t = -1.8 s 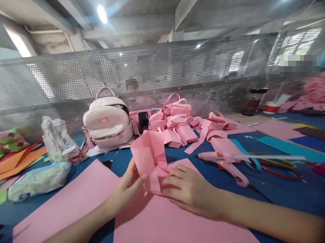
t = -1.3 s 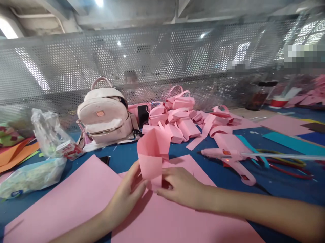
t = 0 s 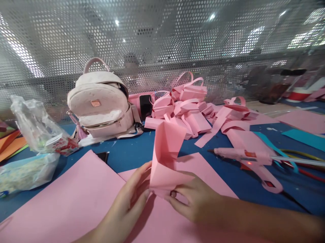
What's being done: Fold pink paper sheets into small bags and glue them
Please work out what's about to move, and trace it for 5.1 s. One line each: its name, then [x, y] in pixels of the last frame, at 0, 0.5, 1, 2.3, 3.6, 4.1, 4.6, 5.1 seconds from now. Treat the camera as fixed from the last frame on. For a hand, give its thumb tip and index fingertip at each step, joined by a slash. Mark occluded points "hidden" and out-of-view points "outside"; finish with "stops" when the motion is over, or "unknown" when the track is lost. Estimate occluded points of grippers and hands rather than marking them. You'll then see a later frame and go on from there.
partly folded pink paper bag: [166, 159] [165, 160] [165, 158] [169, 155] [172, 154] [183, 147] [184, 146] [182, 145]
left hand: [151, 186]/[154, 163] [148, 185]/[153, 163] [148, 185]/[153, 164] [146, 190]/[150, 166] [133, 179]/[137, 165] [158, 198]/[164, 194] [155, 204]/[165, 198] [163, 208]/[167, 200]
right hand: [167, 191]/[163, 200] [164, 190]/[161, 197] [162, 191]/[156, 195] [166, 191]/[172, 198] [164, 188]/[179, 198] [165, 180]/[182, 187] [167, 176]/[185, 186] [167, 175]/[181, 184]

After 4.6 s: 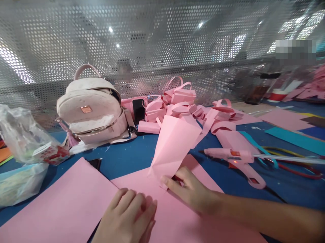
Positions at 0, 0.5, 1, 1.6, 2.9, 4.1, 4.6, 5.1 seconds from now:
left hand: [146, 209]/[156, 201] [153, 212]/[158, 203] [152, 210]/[158, 210] [151, 209]/[158, 205] unknown

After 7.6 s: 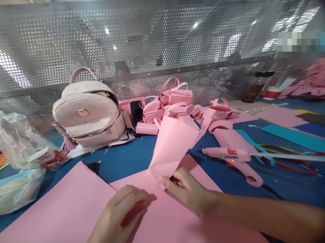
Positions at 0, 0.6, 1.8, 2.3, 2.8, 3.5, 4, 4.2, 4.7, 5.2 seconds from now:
partly folded pink paper bag: [170, 148] [170, 148] [169, 149] [166, 153] [163, 158] [163, 158] [162, 159] [163, 159] [165, 160] [170, 163]
left hand: [146, 205]/[152, 201] [140, 199]/[148, 202] [143, 203]/[150, 208] [141, 195]/[143, 202] [136, 190]/[137, 195] [137, 193]/[137, 193] stops

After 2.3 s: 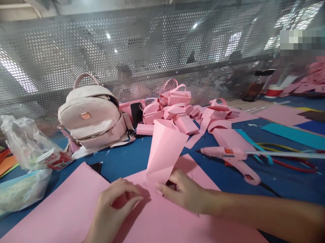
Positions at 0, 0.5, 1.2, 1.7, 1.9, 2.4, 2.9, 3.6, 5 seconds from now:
partly folded pink paper bag: [164, 153] [161, 157] [161, 158] [160, 158] [161, 158] [163, 159] [167, 161] [161, 161] [156, 164]
left hand: [140, 193]/[142, 198] [136, 187]/[136, 192] [137, 190]/[136, 190] [137, 190]/[137, 190] [136, 190]/[137, 190] [136, 189]/[137, 191] [137, 190]/[137, 190] [140, 191]/[137, 191] [139, 194]/[135, 196]

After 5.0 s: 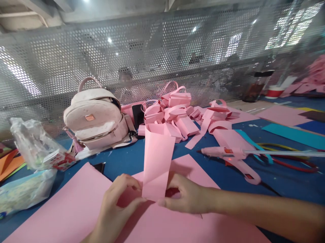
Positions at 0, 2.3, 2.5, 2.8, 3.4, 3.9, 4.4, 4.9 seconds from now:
partly folded pink paper bag: [157, 163] [158, 165] [158, 167] [160, 169] [152, 167] [152, 167] [163, 151] [162, 151]
left hand: [142, 193]/[138, 194] [143, 191]/[139, 188] [144, 191]/[136, 188] [148, 195]/[138, 183] [147, 195]/[138, 176] [147, 196]/[136, 175] [142, 190]/[146, 195] [148, 198]/[153, 204]
right hand: [157, 203]/[150, 205] [153, 197]/[159, 208] [154, 204]/[158, 211] [157, 206]/[164, 215] [155, 212]/[164, 217] [155, 211]/[158, 218] [160, 170]/[160, 172] [160, 171]/[159, 174]

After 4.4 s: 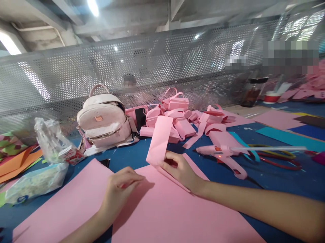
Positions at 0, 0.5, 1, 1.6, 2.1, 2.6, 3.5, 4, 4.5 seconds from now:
left hand: [142, 176]/[145, 180] [147, 184]/[151, 189] [151, 186]/[152, 184] [154, 190]/[146, 198] [157, 190]/[162, 187] [153, 191]/[159, 186] [145, 201]/[146, 187] unknown
right hand: [157, 161]/[157, 164] [157, 162]/[157, 165] [157, 162]/[160, 169] [155, 162]/[157, 167] [156, 162]/[158, 168] [156, 162]/[157, 168] [157, 164]/[163, 171] [157, 167]/[161, 173] [157, 167]/[161, 174]

